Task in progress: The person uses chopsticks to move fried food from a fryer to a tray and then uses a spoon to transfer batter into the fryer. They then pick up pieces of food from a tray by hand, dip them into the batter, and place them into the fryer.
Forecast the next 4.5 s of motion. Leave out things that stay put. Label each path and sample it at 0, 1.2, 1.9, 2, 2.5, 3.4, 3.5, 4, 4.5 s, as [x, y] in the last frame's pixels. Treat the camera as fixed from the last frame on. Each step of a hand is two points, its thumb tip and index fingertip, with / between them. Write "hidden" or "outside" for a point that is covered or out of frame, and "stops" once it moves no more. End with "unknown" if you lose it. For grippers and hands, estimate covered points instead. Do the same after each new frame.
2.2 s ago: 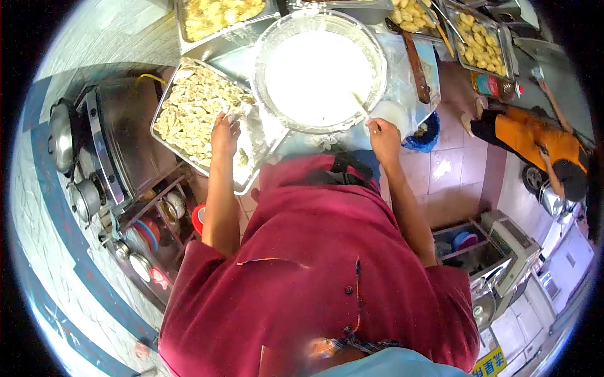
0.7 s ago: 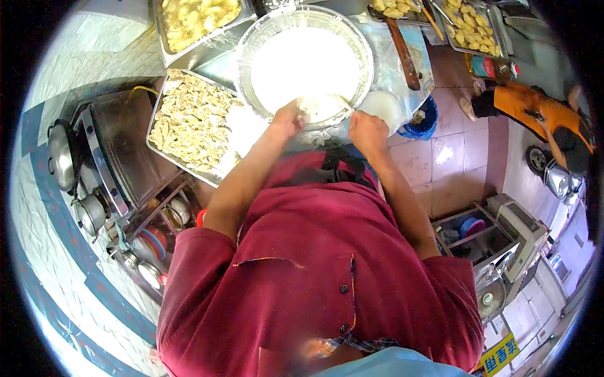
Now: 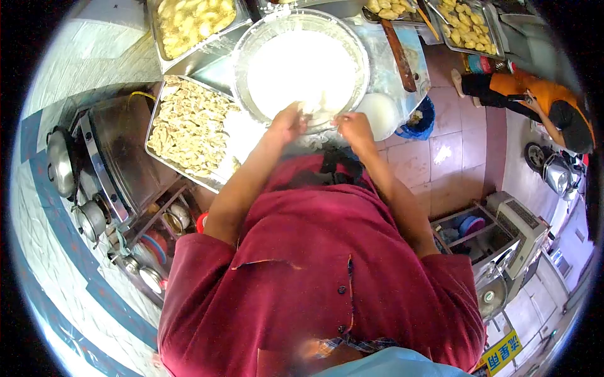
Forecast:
metal spoon: [326, 109] [339, 91] [329, 105] [332, 107] [344, 105] [335, 110] [329, 117] [328, 116] [337, 85]
pale floured food piece: [309, 108] outside outside stops
pale floured food piece: hidden hidden [234, 106] [235, 107] [274, 110] [306, 110] [305, 110] [304, 110] [308, 98]
left hand: [301, 99]/[307, 102] outside [233, 110]/[226, 103] [235, 112]/[227, 106] [263, 118]/[262, 109] [300, 101]/[301, 105] [298, 100]/[300, 105] [298, 100]/[302, 104] [301, 92]/[306, 95]
right hand: [337, 119]/[336, 123] [358, 111]/[354, 112] [346, 119]/[342, 120] [347, 122]/[345, 123] [359, 119]/[360, 122] [350, 121]/[352, 126] [347, 119]/[348, 124] [345, 121]/[347, 125] [352, 102]/[346, 104]

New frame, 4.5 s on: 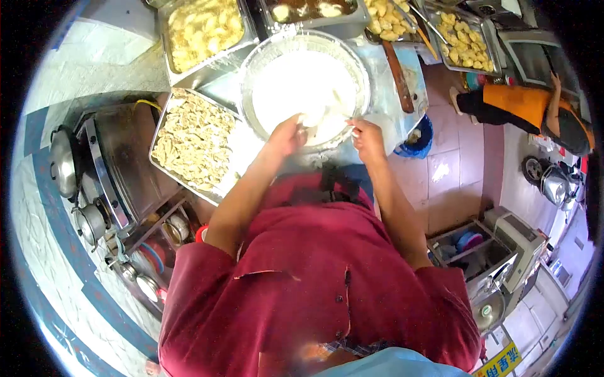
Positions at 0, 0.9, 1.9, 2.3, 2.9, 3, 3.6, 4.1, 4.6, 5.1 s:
metal spoon: [339, 107] [335, 118] [325, 134] [336, 125] [348, 127] [344, 130] [332, 135] [333, 136] [330, 125] [334, 117]
pale floured food piece: [311, 118] [281, 10] stops
pale floured food piece: hidden hidden [238, 127] [228, 138] [311, 123] [313, 124] [306, 129] [306, 129] [313, 123] [313, 1]
left hand: [304, 112]/[309, 115] [231, 17]/[232, 16] [244, 132]/[235, 131] [222, 140]/[224, 136] [312, 131]/[304, 114] [313, 133]/[306, 116] [299, 120]/[301, 121] [298, 119]/[305, 123] [306, 115]/[310, 118] outside
right hand: [352, 123]/[347, 126] [353, 132]/[350, 137] [345, 148]/[340, 151] [350, 140]/[348, 142] [357, 142]/[359, 146] [353, 142]/[355, 147] [346, 144]/[346, 148] [346, 145]/[348, 149] [343, 134]/[340, 137] [352, 131]/[348, 137]

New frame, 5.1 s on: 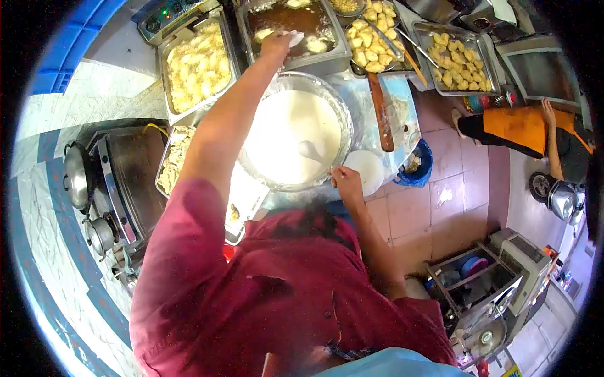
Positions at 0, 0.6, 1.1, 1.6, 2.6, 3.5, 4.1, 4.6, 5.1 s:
metal spoon: [316, 157] [310, 157] [314, 161] [317, 163] [326, 165] [325, 167] [315, 172] [306, 173] [322, 148]
pale floured food piece: [295, 39] [270, 61] stops
pale floured food piece: hidden hidden hidden [220, 159] [300, 163] [293, 164] [292, 167] [290, 165] [294, 161]
left hand: [291, 34]/[289, 36] [186, 128]/[185, 127] [216, 159]/[212, 155] [231, 167]/[223, 162] [297, 173]/[291, 158] [293, 170]/[289, 159] [285, 163]/[291, 162] [279, 157]/[283, 158] [285, 155]/[292, 155]
right hand: [333, 171]/[330, 176] [330, 175]/[326, 176] [326, 179]/[323, 175] [327, 183]/[325, 181] [336, 182]/[339, 182] [332, 182]/[336, 185] [326, 185]/[329, 186] [320, 182]/[322, 181] [328, 166]/[324, 168]

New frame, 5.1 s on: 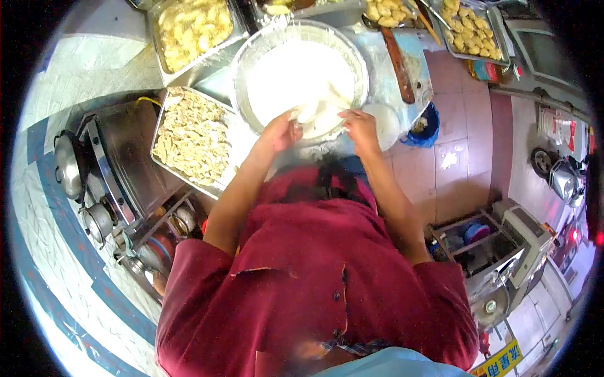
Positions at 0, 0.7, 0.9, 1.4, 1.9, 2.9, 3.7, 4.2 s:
metal spoon: [338, 98] [346, 105] [338, 107] [327, 117] [335, 117] [342, 115] [331, 129] [326, 130]
pale floured food piece: [306, 113] [278, 7] [278, 7] [278, 7] hidden hidden hidden hidden
pale floured food piece: hidden hidden hidden hidden [217, 121] [307, 118] stops
left hand: [297, 106]/[303, 106] [271, 3]/outside [196, 71]/[190, 71] [216, 123]/[207, 126] [223, 125]/[212, 122] [308, 126]/[303, 112] [297, 113]/[296, 112] [298, 112]/[304, 117]
right hand: [344, 117]/[340, 119] [363, 126]/[356, 129] [354, 124]/[348, 128] [342, 133]/[337, 137] [346, 134]/[343, 137] [349, 133]/[352, 138] [345, 138]/[346, 141] [342, 136]/[343, 140]

